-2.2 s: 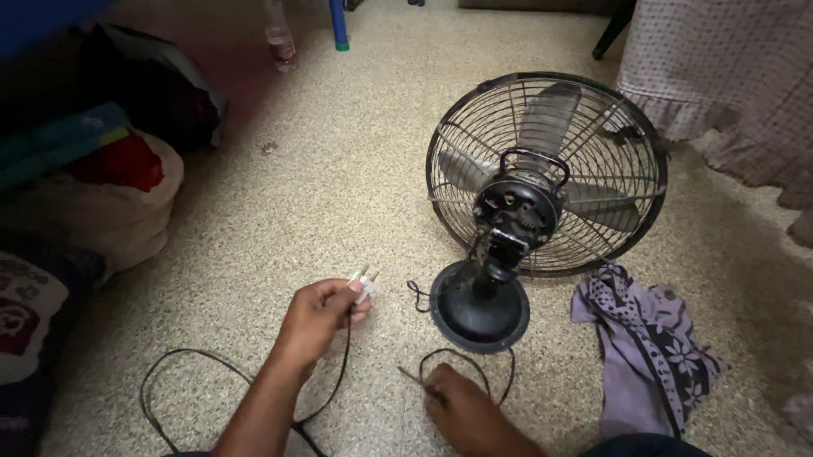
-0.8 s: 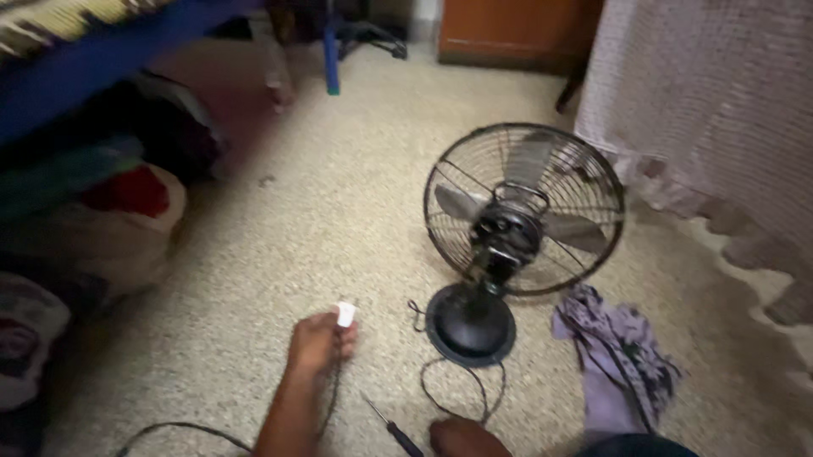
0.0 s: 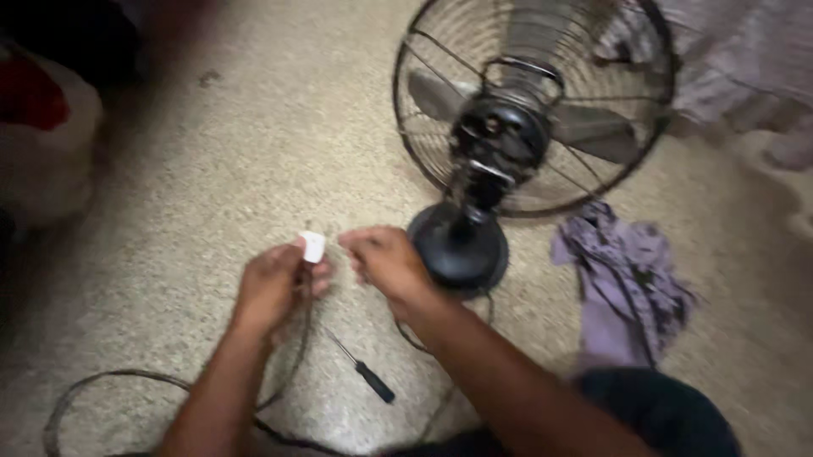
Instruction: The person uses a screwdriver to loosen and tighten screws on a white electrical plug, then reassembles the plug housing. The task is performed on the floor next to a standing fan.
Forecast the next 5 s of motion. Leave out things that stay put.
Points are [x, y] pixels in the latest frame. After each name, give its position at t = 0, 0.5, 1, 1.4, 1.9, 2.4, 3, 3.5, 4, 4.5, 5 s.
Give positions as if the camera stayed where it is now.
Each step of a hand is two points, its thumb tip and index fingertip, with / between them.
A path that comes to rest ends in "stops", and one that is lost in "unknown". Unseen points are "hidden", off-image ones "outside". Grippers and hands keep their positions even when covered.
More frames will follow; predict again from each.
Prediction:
white plug housing half: [311, 248] [370, 319] [365, 318] [364, 319] [360, 329] [335, 337] [339, 344] [355, 348] [355, 340] [362, 338] [369, 335]
white plug housing half: [313, 246] [369, 316] [375, 323] [385, 344] [376, 378] stops
black power cord with plug pins: [305, 330] [354, 384] [357, 385] [363, 383] [365, 389] [354, 390] [345, 386] [368, 391] [357, 403] [356, 410] [357, 411]
left hand: [298, 242]/[316, 249] [357, 315]/[374, 318] [353, 315]/[372, 319] [348, 316]/[368, 316] [345, 327]/[360, 327] [323, 337]/[337, 336] [325, 342]/[332, 349] [342, 341]/[348, 348] [344, 340]/[352, 340] [351, 338]/[364, 338] [357, 336]/[370, 338]
right hand: [349, 243]/[342, 247] [387, 321]/[378, 327] [397, 330]/[386, 330] [404, 328]/[397, 333] [406, 344]/[393, 347] [397, 343]/[383, 335] [388, 361]/[387, 366] [376, 352]/[395, 359] [358, 363]/[367, 359] [356, 373]/[363, 362] [355, 374]/[367, 367]

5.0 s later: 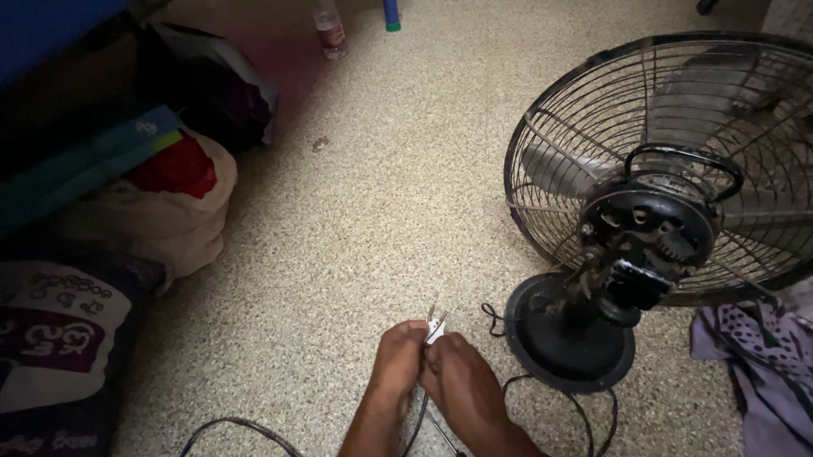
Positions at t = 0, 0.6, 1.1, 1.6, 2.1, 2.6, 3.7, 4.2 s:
white plug housing half: [434, 330] [439, 331] [437, 340] [304, 341] [310, 333] [296, 322] [361, 291] [398, 310]
black power cord with plug pins: [422, 409] [425, 402] [429, 412] [309, 342] [315, 333] [301, 322] [362, 362] [399, 372]
left hand: [421, 330]/[435, 333] [433, 329]/[439, 327] [430, 342]/[439, 335] [320, 340]/[319, 330] [326, 336]/[322, 323] [310, 327]/[309, 311] [353, 297]/[364, 291] [394, 309]/[404, 307]
right hand: [422, 371]/[435, 365] [453, 334]/[450, 334] [456, 340]/[455, 342] [438, 331]/[419, 299] [367, 336]/[373, 298] [459, 346]/[451, 328] [457, 351]/[459, 346] [446, 357]/[450, 352]

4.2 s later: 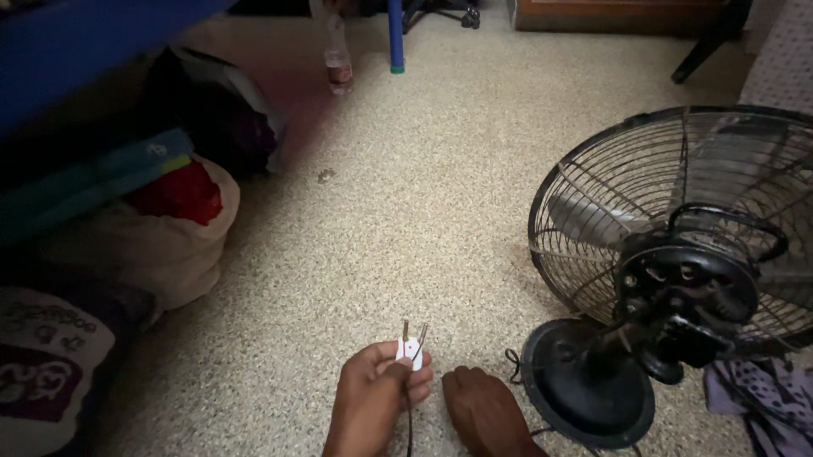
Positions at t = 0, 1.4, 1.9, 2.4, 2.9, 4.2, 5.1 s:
white plug housing half: [409, 353] [450, 365] [448, 367] [450, 369] [449, 369] [440, 360] [436, 358]
black power cord with plug pins: [410, 421] [438, 431] [436, 433] [437, 435] [434, 436] [421, 438] [420, 428]
left hand: [406, 352]/[414, 350] [450, 371]/[445, 364] [444, 367]/[452, 370] [444, 366]/[451, 368] [442, 366]/[450, 369] [428, 359]/[440, 361] [427, 353]/[437, 356]
right hand: [452, 402]/[456, 396] [465, 368]/[475, 363] [463, 366]/[472, 361] [461, 366]/[475, 364] [459, 365]/[476, 367] [481, 353]/[472, 360] [477, 362]/[465, 365]

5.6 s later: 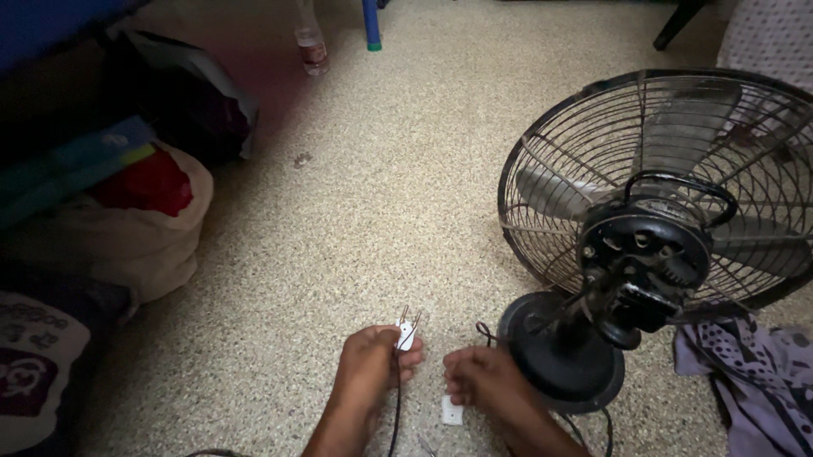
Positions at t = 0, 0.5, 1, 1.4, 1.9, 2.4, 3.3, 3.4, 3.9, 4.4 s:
left hand: [392, 332]/[406, 335] [398, 331]/[408, 333] [405, 332]/[415, 335] [405, 331]/[418, 336] [410, 323]/[416, 337] [410, 322]/[415, 333] [397, 315]/[413, 333] [391, 313]/[410, 332] [382, 312]/[404, 331] [381, 309]/[399, 328]
right hand: [454, 367]/[446, 365] [454, 354]/[447, 359] [433, 322]/[428, 327] [434, 320]/[429, 321] [431, 321]/[430, 323] [428, 318]/[431, 322] [457, 326]/[440, 322] [461, 333]/[441, 320] [466, 336]/[445, 331] [470, 363]/[461, 369]

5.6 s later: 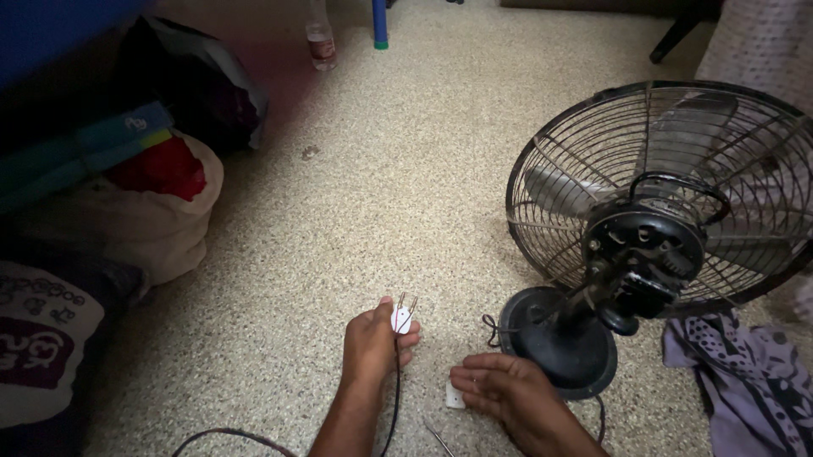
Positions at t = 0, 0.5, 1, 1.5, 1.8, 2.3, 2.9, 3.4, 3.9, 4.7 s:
left hand: [387, 301]/[405, 318] [387, 302]/[404, 319] [386, 301]/[403, 318] [377, 295]/[401, 311] [374, 295]/[399, 309] [371, 289]/[397, 304] [382, 303]/[401, 307] [397, 309]/[406, 306] [403, 313]/[416, 310] [411, 316]/[414, 310]
right hand: [479, 379]/[465, 366] [483, 372]/[469, 362] [477, 367]/[467, 365] [477, 354]/[461, 355] [475, 346]/[456, 348] [474, 357]/[476, 375] [462, 414]/[463, 390] [427, 322]/[426, 318] [423, 309]/[419, 307] [444, 327]/[449, 329]

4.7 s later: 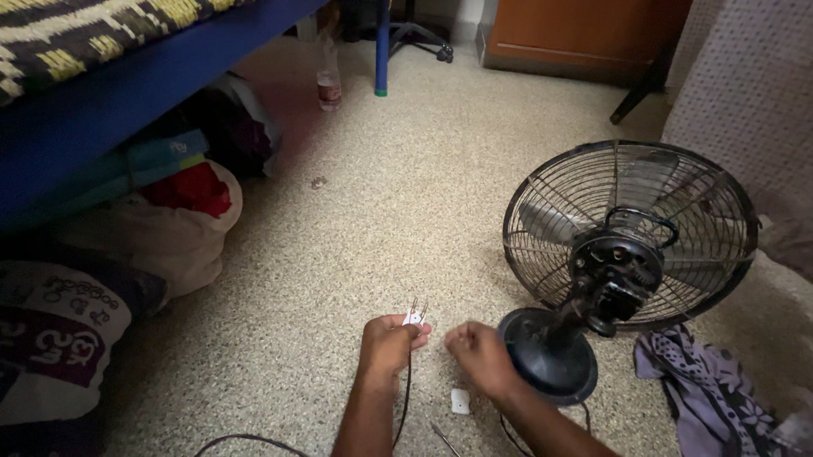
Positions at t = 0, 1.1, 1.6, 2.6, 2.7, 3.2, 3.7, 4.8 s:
white plug housing half: [460, 401] [442, 329] [418, 327] [421, 325] [424, 324] [426, 322] stops
left hand: [419, 328]/[421, 323] [401, 315]/[416, 325] [404, 314]/[417, 327] [415, 321]/[421, 320] stops
right hand: [447, 338]/[450, 341] [438, 337]/[456, 329] [410, 336]/[423, 321] [436, 324]/[432, 319] [436, 321]/[433, 316] [442, 310]/[434, 309] [440, 317]/[433, 314] [454, 314]/[444, 309]

